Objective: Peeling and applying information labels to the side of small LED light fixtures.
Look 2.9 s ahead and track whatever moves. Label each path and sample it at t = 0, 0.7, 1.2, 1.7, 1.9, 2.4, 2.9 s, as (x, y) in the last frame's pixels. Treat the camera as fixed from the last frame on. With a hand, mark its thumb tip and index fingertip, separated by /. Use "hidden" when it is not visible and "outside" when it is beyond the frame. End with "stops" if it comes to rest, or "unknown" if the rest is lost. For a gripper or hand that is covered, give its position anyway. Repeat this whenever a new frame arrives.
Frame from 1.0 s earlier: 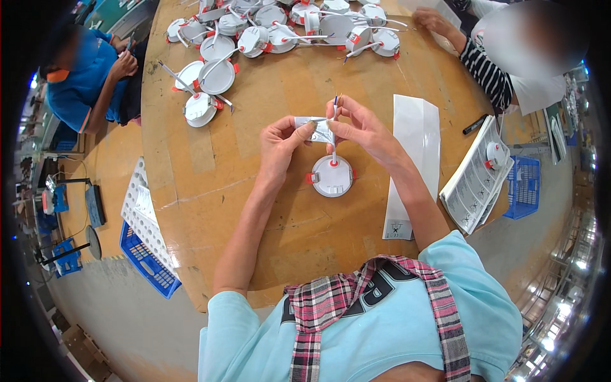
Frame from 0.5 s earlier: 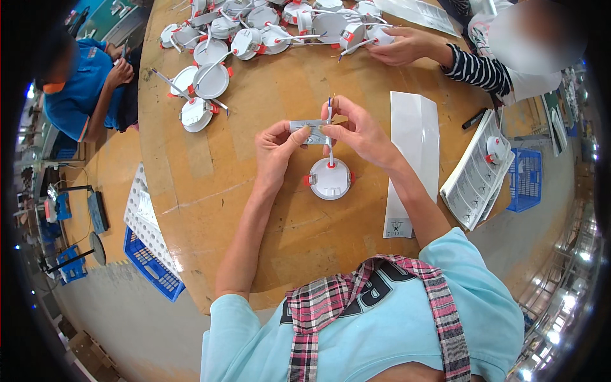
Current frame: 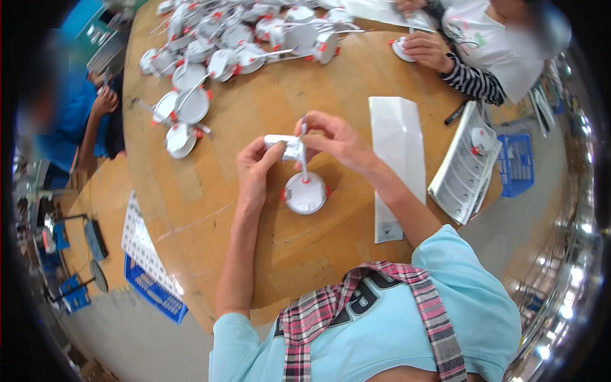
round white LED light with red clips and cable: (305, 193) (302, 172) (297, 182) (287, 179) (230, 190) (203, 236) (203, 239)
small silver information label: (284, 147) (297, 111) (311, 126) (284, 113) (208, 128) (177, 197) (185, 193)
long white label backing sheet: (398, 166) (398, 166) (398, 166) (398, 166) (398, 166) (398, 181) (407, 185)
left hand: (281, 144)/(285, 143) (301, 149)/(304, 138) (304, 154)/(312, 165) (286, 154)/(292, 159) (226, 165)/(229, 167) (198, 226)/(190, 217) (251, 218)/(252, 212)
right hand: (304, 139)/(298, 136) (317, 113)/(313, 105) (317, 118)/(320, 116) (347, 92)/(341, 90) (377, 98)/(373, 94) (396, 114)/(399, 97) (321, 60)/(322, 31)

